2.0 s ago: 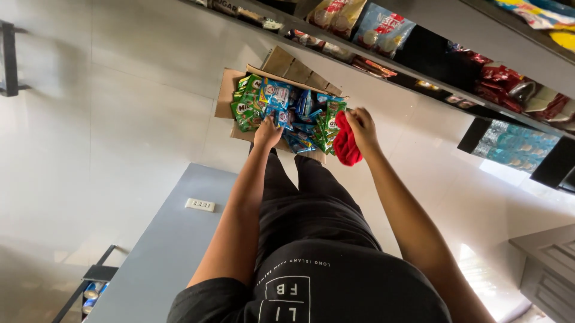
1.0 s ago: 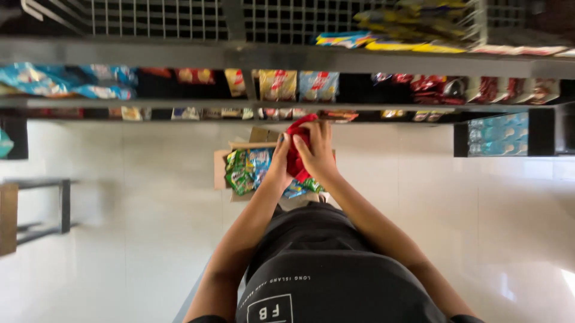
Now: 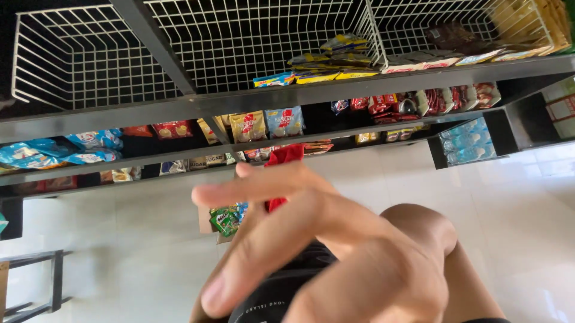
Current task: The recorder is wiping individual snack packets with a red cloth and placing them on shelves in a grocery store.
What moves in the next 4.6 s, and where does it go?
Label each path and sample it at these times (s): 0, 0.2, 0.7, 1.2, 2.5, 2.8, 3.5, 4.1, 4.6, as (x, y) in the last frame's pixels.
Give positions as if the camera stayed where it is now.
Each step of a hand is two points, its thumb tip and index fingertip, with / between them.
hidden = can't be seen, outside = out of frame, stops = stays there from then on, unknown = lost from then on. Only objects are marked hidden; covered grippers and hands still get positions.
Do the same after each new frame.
red cloth: (283, 166) (284, 168) (272, 189) (265, 154) (362, 189) (371, 197) (408, 207) (352, 149) (337, 190)
blue Bear Brand sachet: hidden hidden hidden (265, 161) (364, 177) (359, 178) (356, 193) (337, 173) (342, 154)
left hand: (272, 160)/(283, 159) (269, 161)/(280, 160) (256, 162)/(272, 158) (264, 163)/(269, 164) (362, 148)/(351, 154) (368, 159)/(368, 164) (356, 184)/(354, 190) (331, 158)/(336, 163) (334, 125)/(330, 126)
right hand: outside/(301, 301) outside (279, 206)/(260, 170) (279, 153)/(261, 142) (348, 183)/(358, 159) (355, 180)/(368, 169) (382, 163)/(375, 170) (359, 148)/(358, 151) (321, 176)/(328, 157)

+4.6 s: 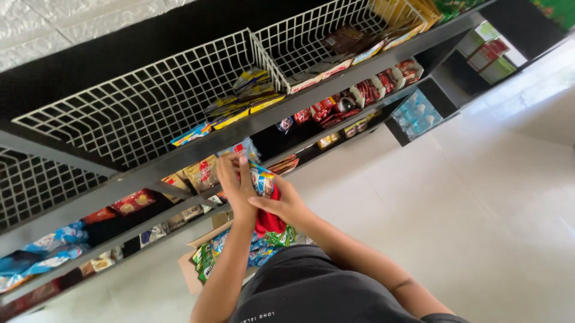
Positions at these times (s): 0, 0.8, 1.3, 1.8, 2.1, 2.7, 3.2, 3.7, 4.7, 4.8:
red cloth: (270, 214) (259, 221) (223, 209) (215, 184) (222, 181) (243, 201) (290, 227) (294, 241) (270, 251) (271, 255)
blue Bear Brand sachet: (261, 180) (222, 206) (151, 208) (109, 138) (168, 147) (132, 150) stops
blue Bear Brand sachet: hidden hidden hidden (198, 273) (198, 273) (198, 273) (198, 273) (215, 255) (149, 282) (142, 298)
left hand: (244, 158)/(244, 158) (234, 180)/(232, 178) (165, 176)/(172, 179) (147, 111)/(159, 107) (187, 127)/(192, 124) (154, 176)/(167, 165) (248, 272)/(243, 270) (264, 258)/(259, 257) (251, 258)/(244, 245) (244, 251)/(240, 236)
right hand: (249, 206)/(255, 185) (242, 210)/(243, 201) (206, 200)/(229, 203) (203, 167)/(204, 168) (209, 163)/(213, 162) (237, 184)/(235, 184) (291, 204)/(294, 214) (303, 218)/(305, 227) (251, 241)/(251, 233) (251, 248)/(252, 235)

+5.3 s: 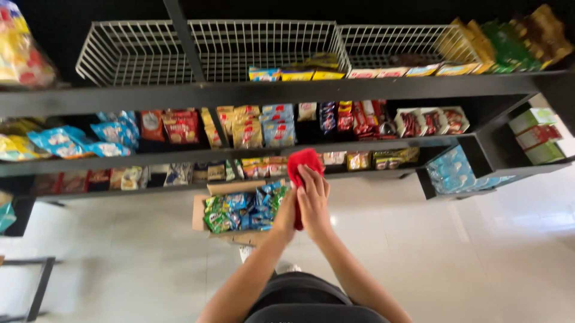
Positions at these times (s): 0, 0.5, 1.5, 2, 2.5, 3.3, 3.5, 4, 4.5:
red cloth: (304, 170) (348, 188) (309, 185) (289, 206) (280, 239) (230, 184) (241, 193) (237, 180) (239, 172)
blue Bear Brand sachet: (294, 190) (335, 235) (307, 243) (282, 242) (257, 220) (202, 192) (202, 178) (194, 157) (208, 127)
left hand: (296, 187)/(304, 192) (304, 198)/(306, 219) (294, 206)/(299, 225) (266, 183)/(271, 169) (252, 184)/(265, 168) (214, 179)/(208, 190) (215, 169)/(205, 170) (206, 144)/(200, 141) (207, 110)/(211, 119)
right hand: (299, 186)/(298, 167) (367, 173)/(353, 178) (324, 167)/(319, 172) (290, 190)/(284, 195) (281, 204)/(272, 202) (235, 184)/(229, 169) (228, 184)/(228, 173) (231, 162)/(235, 152) (217, 170)/(242, 137)

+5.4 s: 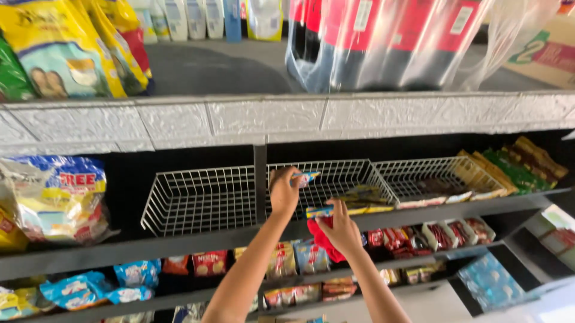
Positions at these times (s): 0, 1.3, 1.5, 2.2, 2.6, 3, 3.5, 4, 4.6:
red cloth: (323, 237) (314, 269) (314, 317) outside outside outside outside outside outside
blue Bear Brand sachet: (305, 179) (315, 220) stops
left hand: (301, 178)/(301, 177) (289, 231)/(295, 227) (273, 311)/(269, 301) outside outside outside outside outside outside
right hand: (318, 220)/(327, 205) (318, 256)/(318, 253) (324, 286)/(329, 283) outside outside outside outside outside outside

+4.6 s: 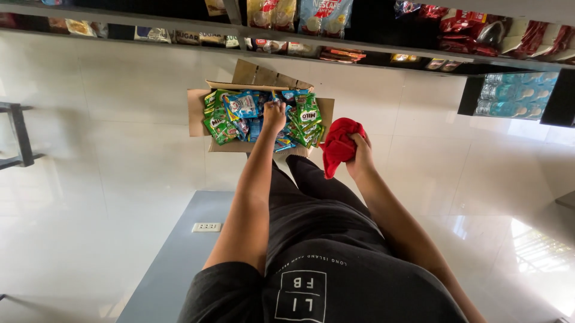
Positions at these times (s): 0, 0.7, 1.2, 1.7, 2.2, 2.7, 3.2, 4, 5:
red cloth: (341, 144) (326, 142) (313, 117) (281, 88) (301, 87) (370, 91) (360, 155) (208, 272) (371, 180)
blue Bear Brand sachet: (278, 101) (268, 114) (291, 116) (254, 69) (281, 95) (347, 130) (352, 102) (147, 270) (382, 143)
left hand: (285, 103)/(280, 103) (272, 116)/(268, 124) (297, 107)/(301, 99) (264, 78)/(235, 40) (291, 113)/(266, 65) (357, 127)/(357, 101) (386, 103)/(350, 72) (61, 309)/(44, 206) (397, 92)/(404, 47)
right hand: (349, 133)/(352, 129) (332, 130)/(336, 122) (307, 96)/(316, 94) (266, 88)/(263, 66) (287, 54)/(289, 63) (391, 49)/(387, 62) (336, 174)/(370, 97) (206, 295)/(156, 251) (344, 188)/(382, 111)

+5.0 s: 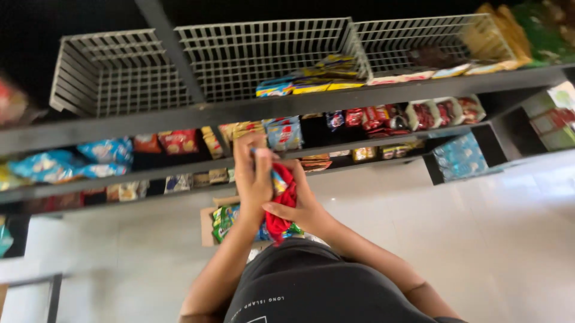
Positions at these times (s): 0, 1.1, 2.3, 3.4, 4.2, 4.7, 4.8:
red cloth: (281, 205) (375, 195) (417, 321) (298, 156) (269, 101) (269, 91) (266, 86)
blue Bear Brand sachet: (275, 179) hidden (406, 317) (260, 139) (225, 23) (252, 39) (250, 39)
left hand: (263, 150)/(263, 134) (350, 175)/(360, 182) (376, 292)/(376, 288) (246, 141)/(237, 140) (212, 27)/(206, 24) (236, 44)/(240, 34) (237, 42)/(240, 35)
right hand: (263, 211)/(273, 165) (366, 176)/(368, 166) (401, 294)/(370, 286) (274, 152)/(276, 142) (252, 85)/(247, 66) (249, 71)/(250, 48) (252, 73)/(251, 46)

